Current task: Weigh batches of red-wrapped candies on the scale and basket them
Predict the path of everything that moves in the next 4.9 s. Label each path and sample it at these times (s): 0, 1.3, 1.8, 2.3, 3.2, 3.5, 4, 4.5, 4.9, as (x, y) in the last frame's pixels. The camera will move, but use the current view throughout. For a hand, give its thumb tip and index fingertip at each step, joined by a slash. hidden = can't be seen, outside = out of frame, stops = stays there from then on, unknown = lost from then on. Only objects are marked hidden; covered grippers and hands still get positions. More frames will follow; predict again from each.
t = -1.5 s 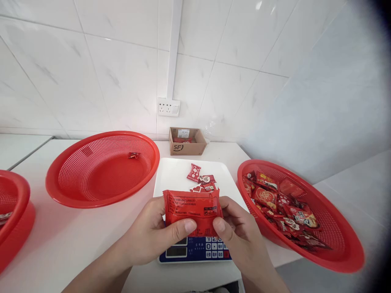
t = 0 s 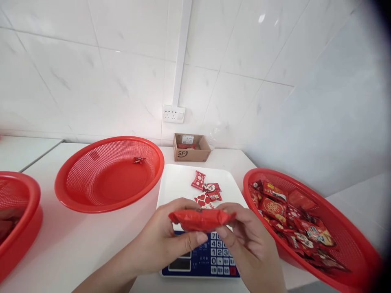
large red snack packet: (202, 219) (121, 188) stops
bunch of red-and-white candy packets: (206, 190) (206, 190) (206, 190) (206, 190) (211, 193) (205, 190) (215, 191) (216, 198) (209, 200)
left hand: (208, 238)/(208, 215) (216, 213)/(217, 183) unknown
right hand: (222, 225)/(218, 217) (208, 214)/(200, 189) (195, 239)/(224, 188) unknown

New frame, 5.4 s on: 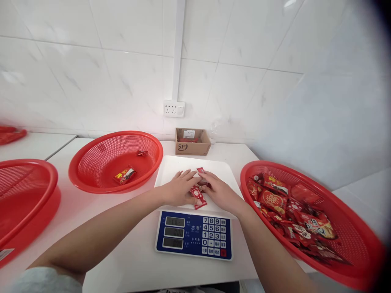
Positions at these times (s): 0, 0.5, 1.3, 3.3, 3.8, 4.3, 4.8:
bunch of red-and-white candy packets: (198, 192) (199, 188) (204, 185) (113, 180) (124, 179) stops
small dark red candy: (142, 153) (142, 153) (142, 153) (142, 153) (142, 153) (146, 150) (151, 145)
left hand: (199, 203)/(203, 180) (199, 199)/(202, 179) (205, 189)/(202, 185) (129, 170)/(130, 167) (146, 161)/(146, 158) (149, 158)/(148, 155) (153, 147)/(156, 142)
right hand: (204, 185)/(196, 172) (205, 187)/(199, 171) (207, 188)/(200, 169) (226, 197)/(221, 181) (227, 198)/(221, 183) (225, 195)/(219, 181) (225, 199)/(218, 183)

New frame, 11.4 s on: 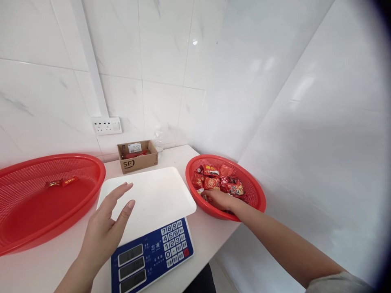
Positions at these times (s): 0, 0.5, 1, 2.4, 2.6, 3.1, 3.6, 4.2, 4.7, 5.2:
flat orange-red candy: hidden hidden hidden (134, 195) (143, 190) (132, 193) stops
red candy with yellow print: hidden hidden hidden (116, 192) (105, 190) (83, 188) (87, 189) (125, 205) (119, 215) (124, 216)
dark red candy with white print: hidden hidden hidden (121, 214) (113, 209) (92, 209) (93, 209) (105, 210) (114, 211) (131, 211)
red candy with yellow print: hidden hidden hidden hidden hidden (153, 191) (144, 200) (152, 200) (152, 199) (150, 202)
right hand: (207, 202)/(200, 196) (215, 210)/(206, 200) unknown

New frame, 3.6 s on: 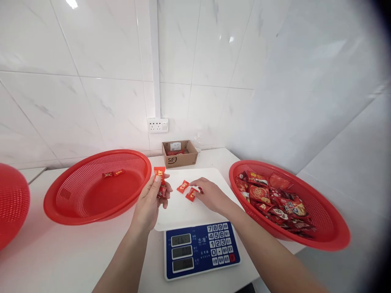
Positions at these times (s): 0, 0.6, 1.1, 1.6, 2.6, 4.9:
red candy with yellow print: (159, 173) (182, 193) (180, 200) (181, 202) (184, 205) (186, 203)
dark red candy with white print: (162, 190) (169, 193) (174, 196) (186, 200) hidden (194, 194)
red candy with yellow print: (192, 194) (198, 195) (206, 193) (203, 196) (191, 191) hidden
left hand: (160, 175)/(168, 176) (185, 195)/(183, 204) (182, 201)/(183, 183) (186, 202)/(184, 177) (185, 207)/(192, 205) (189, 204)/(192, 198)
right hand: (197, 192)/(189, 187) (200, 198)/(197, 193) (197, 196)/(200, 196) (192, 195)/(195, 202) (189, 192)/(191, 193) (260, 210)/(254, 207)

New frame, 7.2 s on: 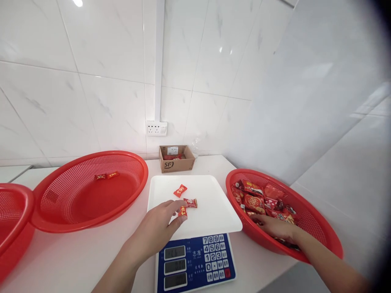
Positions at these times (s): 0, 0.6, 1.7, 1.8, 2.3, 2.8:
red-and-white patterned packet: hidden hidden (251, 213) (250, 212) (250, 211) (255, 202)

